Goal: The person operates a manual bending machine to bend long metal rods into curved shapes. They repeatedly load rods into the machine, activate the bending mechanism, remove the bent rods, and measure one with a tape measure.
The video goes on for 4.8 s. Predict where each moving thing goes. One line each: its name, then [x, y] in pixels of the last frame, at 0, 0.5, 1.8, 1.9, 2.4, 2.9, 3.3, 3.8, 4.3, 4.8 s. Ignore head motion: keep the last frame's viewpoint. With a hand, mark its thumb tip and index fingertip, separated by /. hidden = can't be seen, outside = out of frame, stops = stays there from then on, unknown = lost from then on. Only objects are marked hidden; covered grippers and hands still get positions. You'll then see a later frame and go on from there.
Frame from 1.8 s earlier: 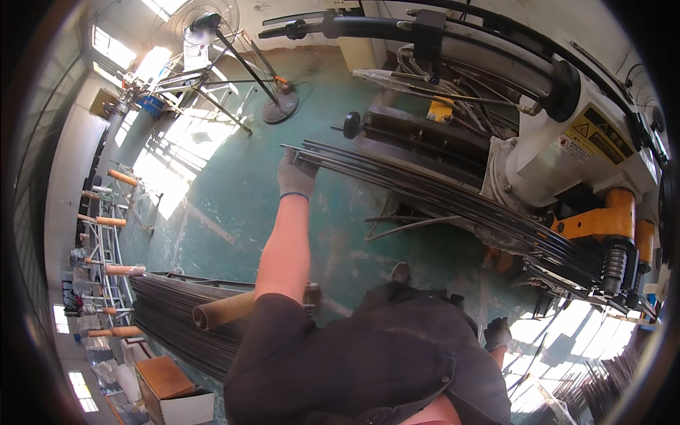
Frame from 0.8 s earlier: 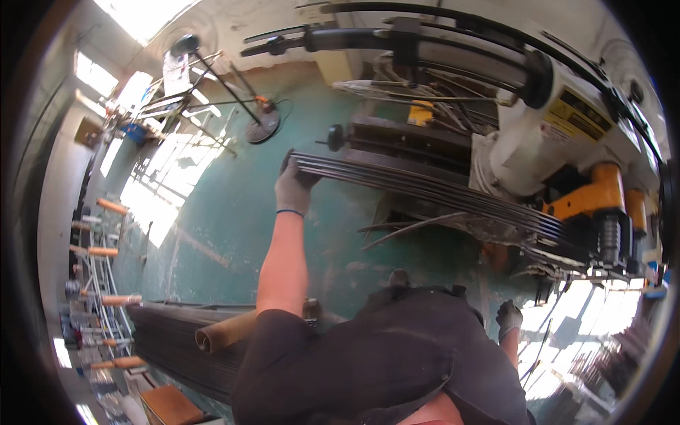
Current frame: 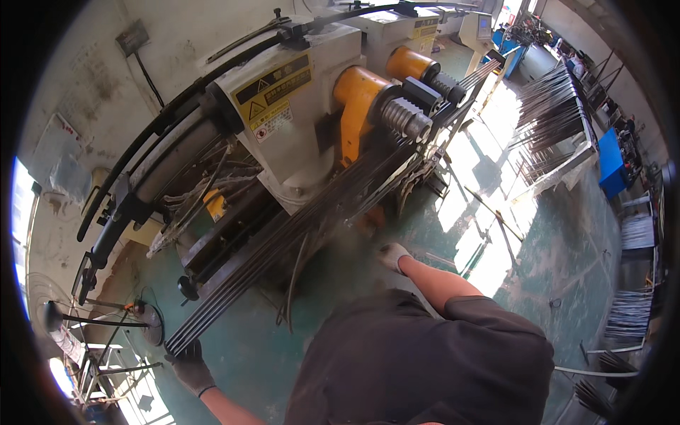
bundle of dark metal rods: [345, 189] [347, 183] [347, 183] [347, 183] [347, 183] [347, 183] [347, 183] [464, 117] stops
left hand: [165, 352]/[169, 336] [273, 322]/[276, 320] [325, 302]/[324, 301] [326, 301]/[326, 301] [329, 285]/[324, 290] [276, 227]/[280, 216] [278, 36]/[278, 36] outside outside outside
right hand: [376, 252]/[382, 253] [423, 264]/[427, 273] [454, 266]/[462, 272] [447, 264]/[452, 267] [435, 230]/[438, 233] [488, 146]/[486, 151] [495, 24]/[496, 27] outside outside outside

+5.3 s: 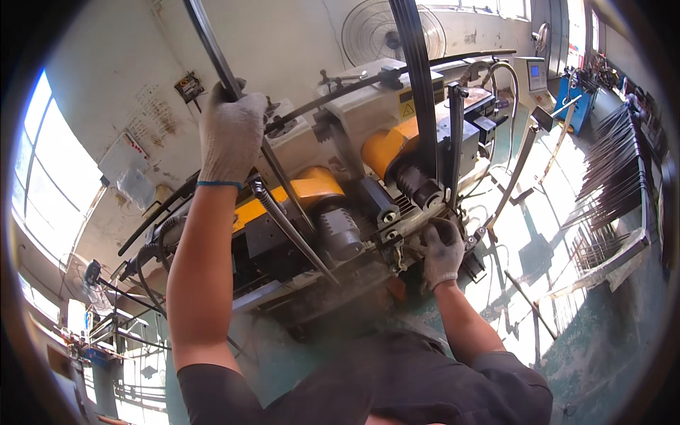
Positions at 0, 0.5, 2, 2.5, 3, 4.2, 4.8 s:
bundle of dark metal rods: [391, 232] [386, 229] [411, 247] [568, 297] [646, 272] hidden hidden
left hand: [258, 95]/[249, 89] [243, 107]/[240, 105] [222, 127]/[226, 120] [315, 323]/[326, 308] [486, 344]/[494, 340] [444, 422]/[439, 417] unknown
right hand: [429, 223]/[432, 217] [402, 204]/[396, 204] [404, 239]/[402, 226] [563, 281]/[558, 283] [646, 251]/[647, 249] [583, 215]/[582, 210] outside

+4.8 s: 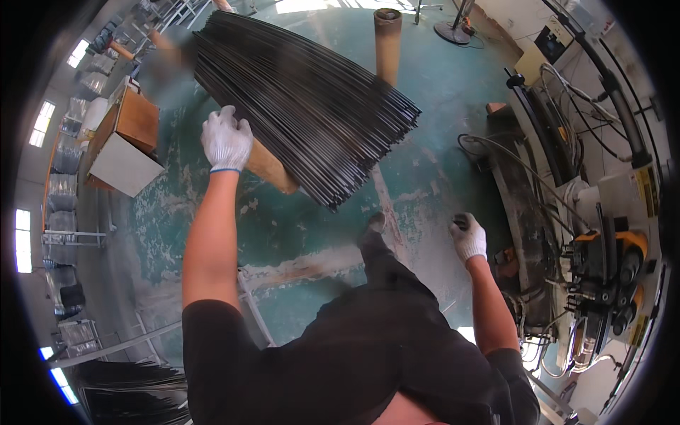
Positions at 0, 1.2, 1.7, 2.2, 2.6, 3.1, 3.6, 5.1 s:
bundle of dark metal rods: hidden hidden [317, 92] [331, 96] [369, 148] [419, 184] [524, 270] [603, 265]
left hand: [241, 123]/[234, 113] [237, 133]/[229, 124] [241, 128]/[234, 121] [282, 136]/[276, 127] [356, 138]/[365, 144] [405, 149]/[415, 159] [508, 111]/[514, 117] [574, 129]/[576, 138]
right hand: [456, 229]/[461, 220] [384, 120]/[386, 120] [362, 121]/[361, 128] [390, 159]/[400, 167] [483, 330]/[492, 328] [495, 344]/[499, 342] [533, 388]/[536, 388] [608, 308]/[607, 305]

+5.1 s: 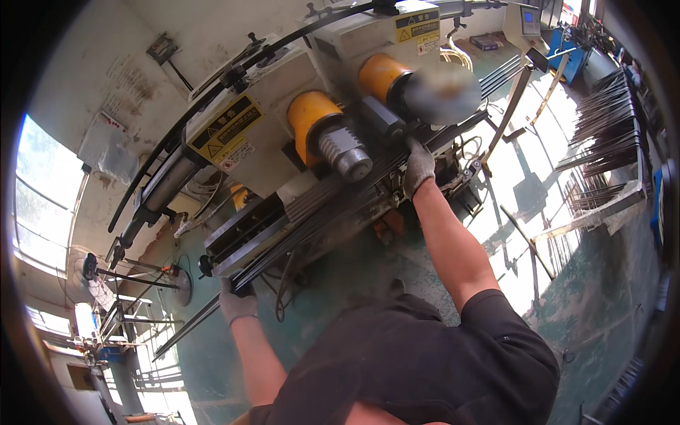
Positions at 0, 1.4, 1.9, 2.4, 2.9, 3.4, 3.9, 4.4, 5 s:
bundle of dark metal rods: [356, 186] [357, 189] [361, 195] [275, 228] [212, 261] [213, 262] [211, 258] [221, 237] [329, 187]
left hand: [222, 278]/[229, 272] [227, 255]/[231, 248] [248, 240]/[256, 230] [200, 284]/[206, 273] [173, 309]/[174, 305] [174, 308]/[173, 306] [175, 311]/[174, 306] [172, 311]/[172, 304] [272, 317]/[270, 315]
right hand: [409, 135]/[405, 132] [437, 178]/[432, 177] [412, 203]/[408, 205] [435, 256]/[435, 261] [396, 289]/[398, 295] [397, 281]/[400, 286] [394, 288]/[400, 295] [393, 293]/[401, 297] [384, 259]/[396, 261]

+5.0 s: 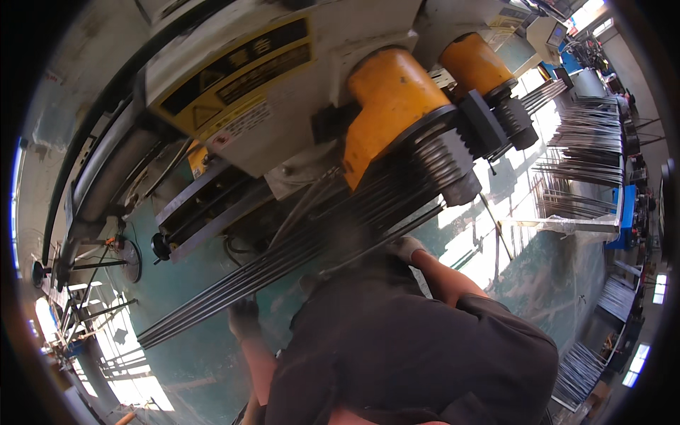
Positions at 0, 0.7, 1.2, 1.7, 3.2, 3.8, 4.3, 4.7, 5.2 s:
bundle of dark metal rods: [377, 202] [377, 202] [377, 202] [377, 202] [476, 186] [470, 165] [479, 167] [479, 168] [470, 168]
left hand: [252, 309]/[250, 306] [299, 265]/[298, 263] [296, 298]/[292, 298] [305, 289]/[300, 288] [569, 9]/outside [562, 6]/outside [555, 5]/outside outside outside
right hand: [386, 245]/[395, 246] [420, 234]/[423, 235] [421, 280]/[426, 283] [419, 249]/[420, 249] [464, 111]/[455, 107] [451, 108]/[446, 106] [461, 110]/[455, 107] [453, 109]/[448, 108] [445, 117]/[441, 113]

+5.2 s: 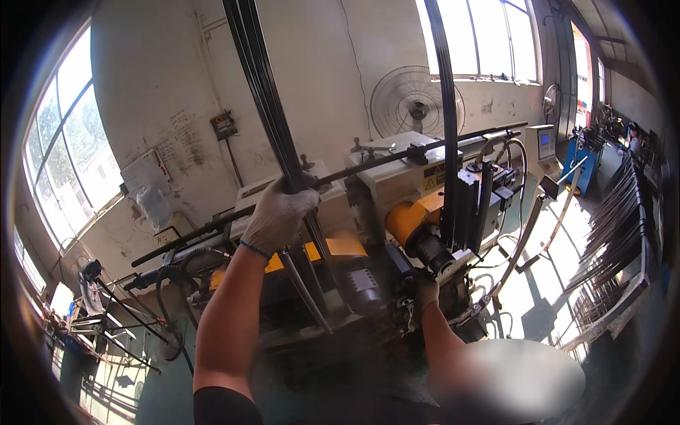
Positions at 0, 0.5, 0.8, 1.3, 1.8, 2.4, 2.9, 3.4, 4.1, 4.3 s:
bundle of dark metal rods: [398, 292] [399, 287] [403, 292] [454, 336] [621, 342] [643, 289] [650, 261] hidden hidden hidden
left hand: [318, 190]/[317, 181] [315, 194]/[310, 190] [315, 196]/[310, 192] [324, 280]/[313, 248] [438, 400]/[449, 393] [527, 373]/[525, 369] [486, 420]/[484, 417] outside unknown
right hand: [419, 268]/[417, 267] [412, 273]/[409, 271] [408, 274]/[405, 275] [459, 302]/[456, 299] [627, 319]/[625, 322] [650, 277]/[650, 275] [653, 264]/[652, 255] [626, 274]/[623, 268] unknown

